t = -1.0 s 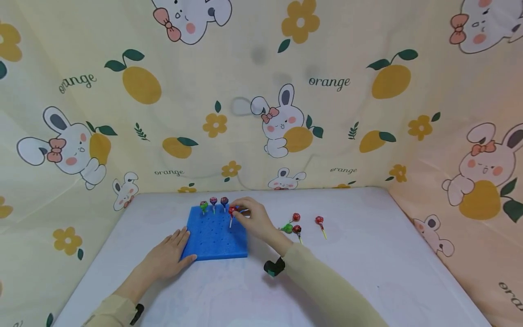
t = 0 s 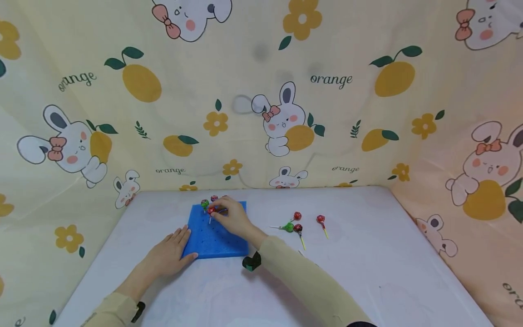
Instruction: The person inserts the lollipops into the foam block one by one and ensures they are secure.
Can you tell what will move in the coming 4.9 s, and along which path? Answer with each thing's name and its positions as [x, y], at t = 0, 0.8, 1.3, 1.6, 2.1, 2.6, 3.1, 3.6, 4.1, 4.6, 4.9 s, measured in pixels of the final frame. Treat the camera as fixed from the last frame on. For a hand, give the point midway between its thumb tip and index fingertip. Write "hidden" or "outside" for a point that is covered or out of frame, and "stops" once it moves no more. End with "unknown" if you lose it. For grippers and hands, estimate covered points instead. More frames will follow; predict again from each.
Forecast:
red lollipop: [211, 211] [206, 210] [203, 212] [201, 213] stops
right hand: [215, 210] [210, 209] [207, 211] [205, 212] [205, 214] [208, 215] [217, 212] [237, 209] [267, 212] [290, 220] [297, 223]

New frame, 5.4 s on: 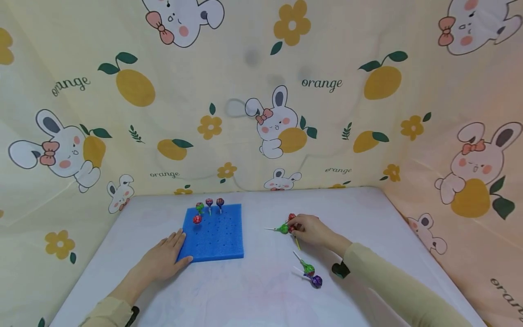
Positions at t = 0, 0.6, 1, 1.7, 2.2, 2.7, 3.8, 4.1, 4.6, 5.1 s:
red lollipop with yellow stick: [293, 230] [294, 229] [294, 227] [292, 224] [284, 222] [271, 219] [237, 215] [229, 214] [217, 212] [211, 212]
right hand: [295, 230] [295, 229] [296, 228] [296, 224] [286, 221] [273, 218] [240, 214] [232, 213] [220, 212] [214, 212]

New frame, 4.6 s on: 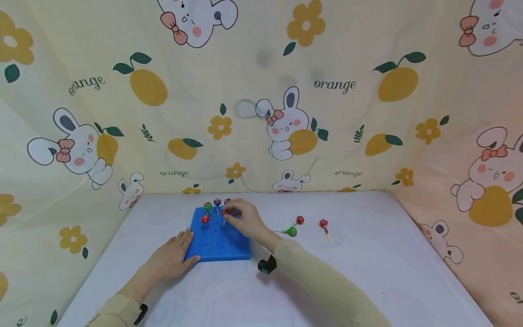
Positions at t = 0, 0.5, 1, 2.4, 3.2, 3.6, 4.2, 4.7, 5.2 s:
right hand: [228, 212] [222, 212] [220, 212] [219, 212] [235, 211] [252, 212] [283, 223] [295, 230] [296, 233]

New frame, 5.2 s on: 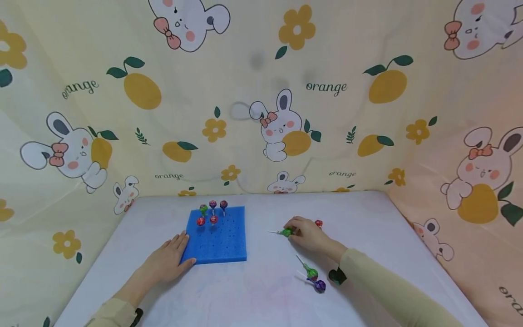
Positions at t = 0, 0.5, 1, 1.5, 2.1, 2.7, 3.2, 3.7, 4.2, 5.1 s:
green lollipop: [287, 233] [286, 232] [286, 227] [276, 223] [266, 217] [251, 212] [240, 210] [231, 209] [224, 211] [222, 213]
right hand: [291, 234] [291, 233] [291, 228] [281, 224] [270, 217] [254, 210] [243, 209] [234, 209] [227, 210] [225, 212]

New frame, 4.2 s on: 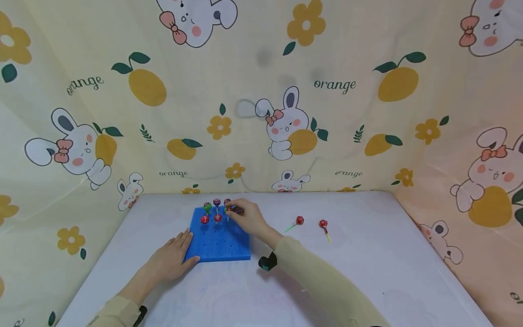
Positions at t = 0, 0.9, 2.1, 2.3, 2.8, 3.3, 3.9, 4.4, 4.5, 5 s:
right hand: [231, 209] [229, 210] [228, 211] [229, 211] [239, 210] [261, 211] [291, 214] [302, 216] stops

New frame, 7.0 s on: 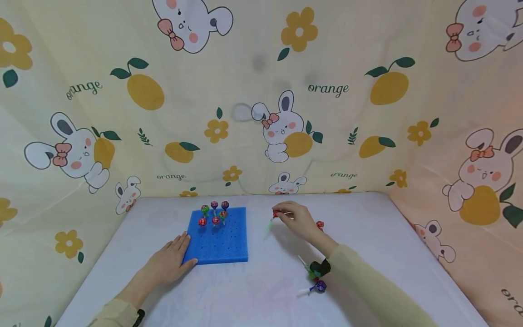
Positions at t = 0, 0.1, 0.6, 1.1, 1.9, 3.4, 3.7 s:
red lollipop with green stick: [276, 213] [273, 213] [256, 214] [237, 217] [210, 223] [200, 227] [200, 228]
right hand: [279, 212] [276, 211] [260, 212] [240, 217] [213, 223] [204, 228] [204, 228]

